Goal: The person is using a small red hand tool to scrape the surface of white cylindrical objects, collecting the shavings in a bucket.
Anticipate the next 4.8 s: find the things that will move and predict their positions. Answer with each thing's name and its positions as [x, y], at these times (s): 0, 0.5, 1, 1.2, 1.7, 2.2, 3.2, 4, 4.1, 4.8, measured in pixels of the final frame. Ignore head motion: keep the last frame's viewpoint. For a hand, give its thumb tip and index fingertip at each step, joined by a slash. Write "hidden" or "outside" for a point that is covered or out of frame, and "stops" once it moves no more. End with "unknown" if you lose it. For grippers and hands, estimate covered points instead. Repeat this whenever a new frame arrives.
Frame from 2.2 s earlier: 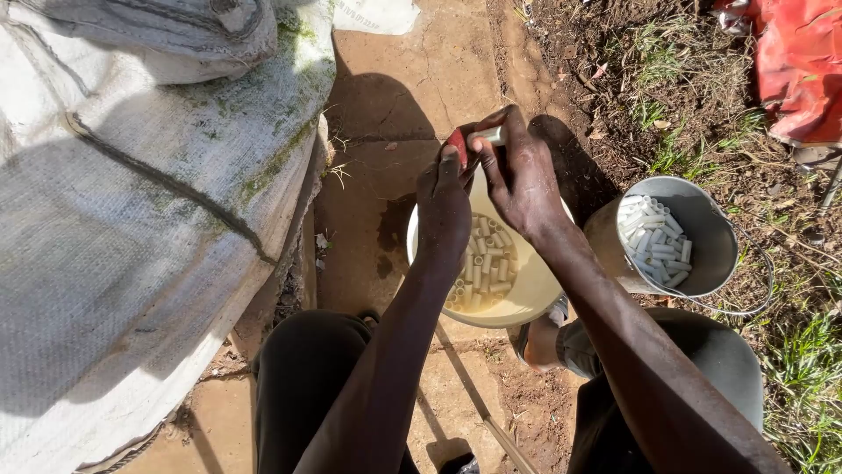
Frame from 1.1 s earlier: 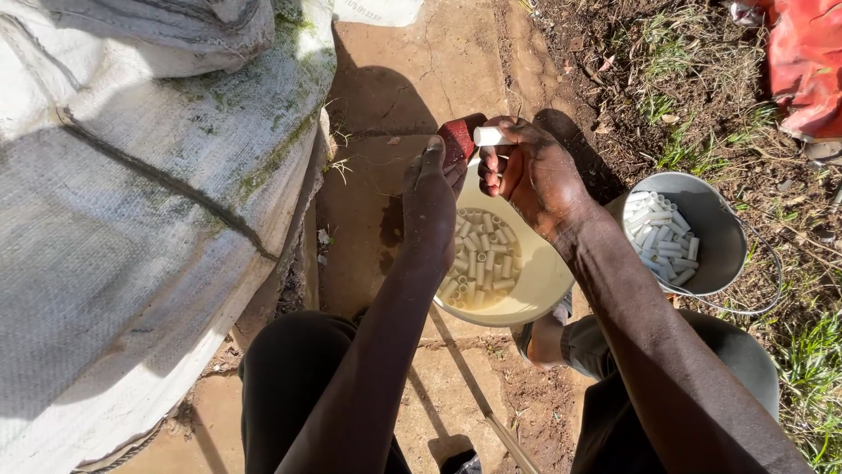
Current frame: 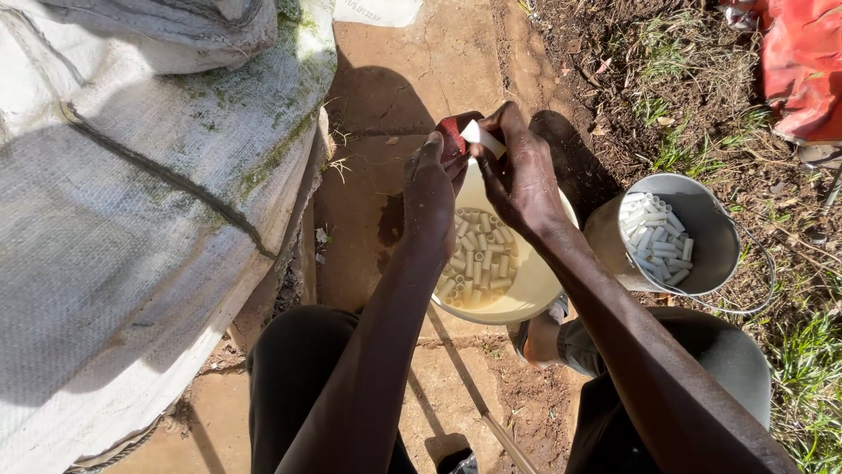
short white tube: [482, 138] [465, 150] [485, 129] [480, 133] [484, 137] [483, 138] [506, 129] [489, 134] [489, 133] [497, 130]
left hand: [434, 130]/[433, 144] [428, 134]/[432, 145] [431, 131]/[431, 146] [433, 130]/[434, 143] [435, 133]/[441, 140] [446, 134]/[465, 135] [435, 129]/[442, 140] [441, 138]/[450, 140] [433, 142]/[443, 145] [451, 137]/[450, 146]
right hand: [472, 146]/[480, 133] [461, 158]/[467, 151] [486, 124]/[478, 131] [489, 129]/[477, 132] [474, 140]/[477, 135] [465, 140]/[469, 127] [503, 125]/[496, 119] [477, 142]/[480, 118] [477, 141]/[477, 118] [491, 140]/[496, 123]

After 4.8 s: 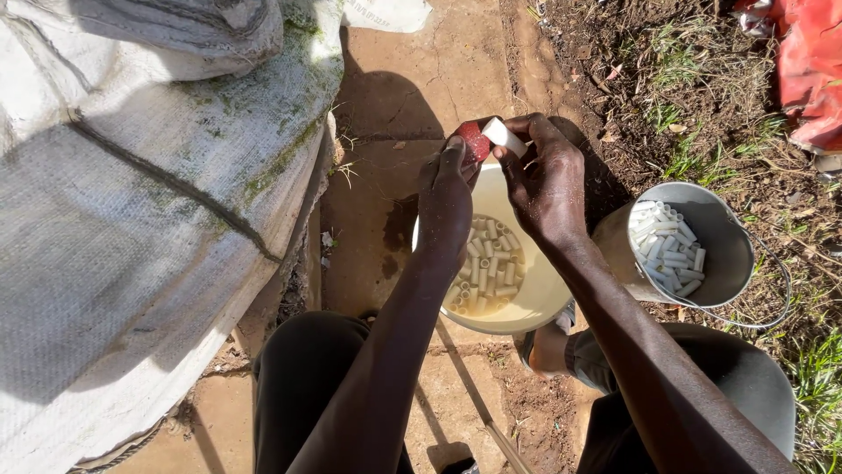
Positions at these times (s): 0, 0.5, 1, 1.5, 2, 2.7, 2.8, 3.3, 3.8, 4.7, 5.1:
small red hand tool: [471, 142] [478, 145] [472, 145] [470, 140] [456, 136] [453, 151] [446, 153] [441, 170] [458, 197] [477, 165] [477, 169]
short white tube: [504, 137] [513, 138] [513, 137] [505, 133] [508, 175] hidden hidden hidden [502, 212] hidden hidden
short white tube: hidden hidden hidden hidden hidden hidden hidden hidden [515, 170] [499, 161] [490, 169]
left hand: [457, 144]/[456, 152] [464, 150]/[468, 148] [458, 145]/[466, 150] [457, 146]/[463, 150] [436, 143]/[445, 150] [439, 163]/[441, 151] [432, 145]/[448, 148] [425, 162]/[429, 168] [451, 182]/[460, 200] [469, 151]/[477, 163] [481, 148]/[482, 156]
right hand: [498, 147]/[503, 129] [499, 149]/[514, 141] [502, 148]/[512, 140] [507, 132]/[489, 138] [502, 183]/[504, 176] [468, 285]/[475, 283] [477, 288]/[483, 288] [483, 247]/[475, 246] [530, 165]/[509, 177] [500, 174]/[501, 175] [482, 174]/[492, 168]

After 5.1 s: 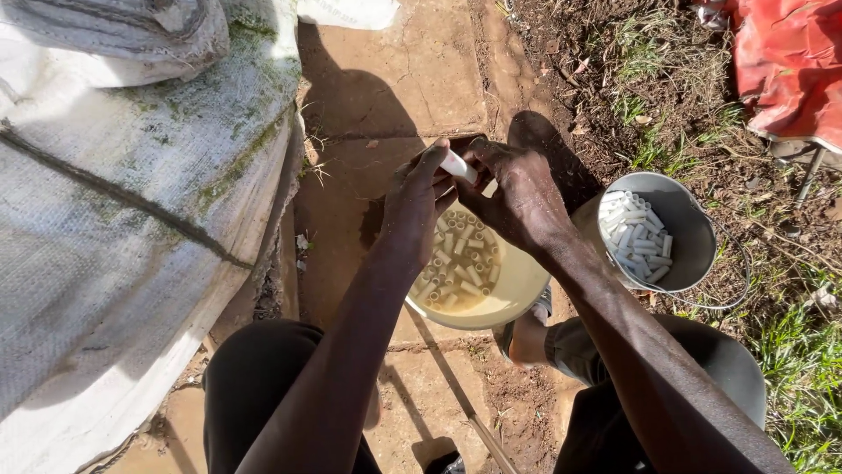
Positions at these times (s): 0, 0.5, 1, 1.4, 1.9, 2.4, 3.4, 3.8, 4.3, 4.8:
small red hand tool: [446, 166] [438, 173] [447, 181] [444, 168] [441, 152] [443, 144] [446, 151] stops
short white tube: [457, 166] [454, 153] [469, 155] [468, 149] [459, 151] [475, 145] [486, 138] [480, 145] [467, 210] [518, 208]
left hand: [448, 146]/[451, 154] [429, 144]/[445, 155] [454, 150]/[459, 165] [458, 134]/[462, 166] [435, 133]/[450, 155] [436, 133]/[440, 151] [433, 145]/[438, 150] [444, 159]/[459, 171] [425, 157]/[444, 171] [433, 153]/[455, 165]
right hand: [450, 171]/[459, 165] [440, 164]/[446, 135] [452, 152]/[462, 147] [445, 157]/[462, 153] [442, 159]/[445, 149] [464, 154]/[471, 135] [474, 144]/[476, 132] [479, 152]/[473, 135] [464, 223]/[465, 214] [451, 274]/[457, 279]

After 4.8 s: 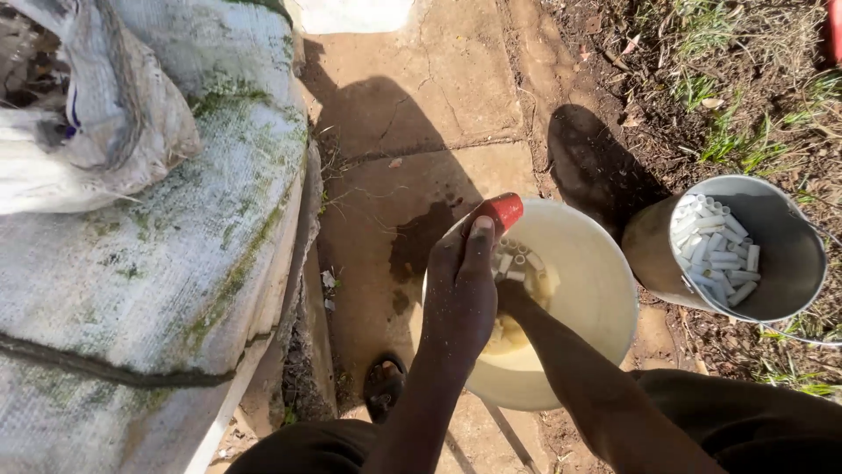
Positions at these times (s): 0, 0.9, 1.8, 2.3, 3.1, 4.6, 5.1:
small red hand tool: [500, 213] [494, 237] [471, 222] [464, 223] [462, 233] [494, 281] [514, 223]
short white tube: [574, 238] [723, 232] hidden hidden hidden hidden hidden
short white tube: hidden hidden hidden hidden hidden [539, 254] [580, 228]
left hand: [482, 222]/[509, 226] [489, 241]/[499, 222] [470, 234]/[467, 233] [455, 249]/[468, 226] [454, 252]/[470, 220] [523, 278]/[493, 267] [532, 237]/[505, 210]
right hand: [492, 297]/[498, 300] [740, 221]/[731, 213] [479, 287]/[510, 247] [498, 293]/[502, 276] [505, 277]/[517, 277] [531, 286]/[516, 250] [541, 237]/[544, 239]

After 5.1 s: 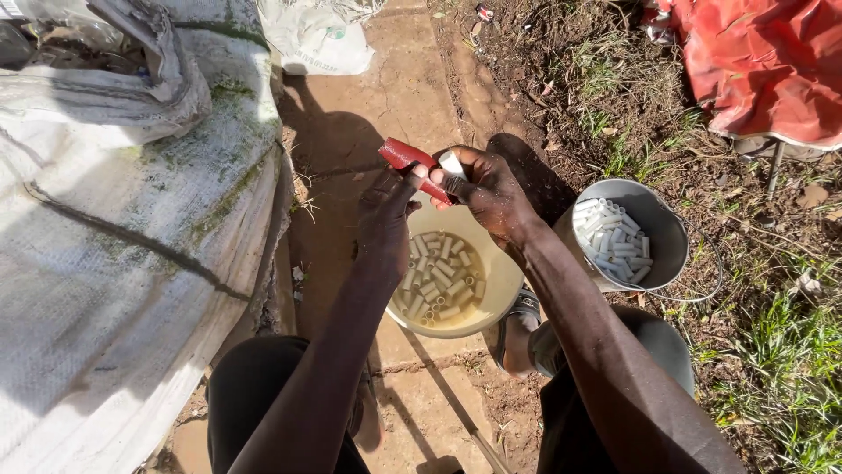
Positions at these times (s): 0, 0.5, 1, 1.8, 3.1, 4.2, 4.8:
small red hand tool: [414, 167] [407, 159] [412, 143] [404, 157] [387, 176] [390, 180] [404, 166]
short white tube: [453, 167] [446, 169] [441, 163] [439, 158] [422, 160] [421, 166] [443, 144]
left hand: [422, 171]/[414, 165] [417, 173]/[408, 155] [443, 171]/[427, 139] [401, 168]/[412, 172] [395, 178]/[405, 173] [398, 181]/[407, 171] [392, 165]/[398, 176]
right hand: [430, 173]/[433, 176] [424, 164]/[426, 154] [422, 167]/[419, 163] [441, 171]/[428, 152] [403, 159]/[410, 155] [392, 168]/[405, 170] [423, 141]/[429, 145]

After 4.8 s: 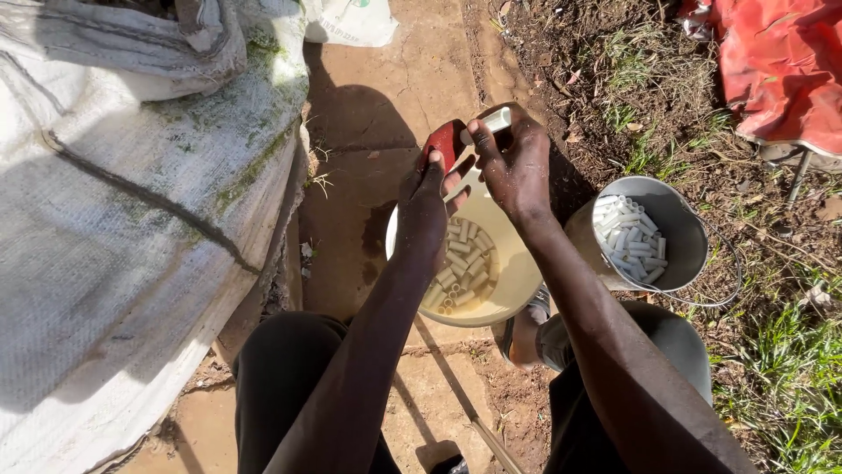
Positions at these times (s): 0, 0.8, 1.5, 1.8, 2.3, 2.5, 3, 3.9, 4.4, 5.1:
short white tube: [488, 125] [476, 127] [468, 138] [480, 130] [485, 128] [489, 123] [498, 119] [473, 134] [455, 141] [471, 140]
left hand: [433, 144]/[432, 157] [440, 146]/[444, 151] [433, 152]/[445, 156] [440, 151]/[452, 153] [440, 149]/[440, 155] [442, 157]/[444, 162] [436, 153]/[441, 148] [419, 142]/[421, 143] [425, 146]/[426, 135] [423, 143]/[435, 156]
right hand: [468, 120]/[472, 125] [464, 123]/[469, 122] [454, 140]/[467, 133] [464, 132]/[478, 123] [467, 129]/[481, 121] [471, 123]/[484, 118] [490, 113]/[496, 109] [472, 141]/[477, 125] [455, 140]/[450, 140] [455, 143]/[465, 134]

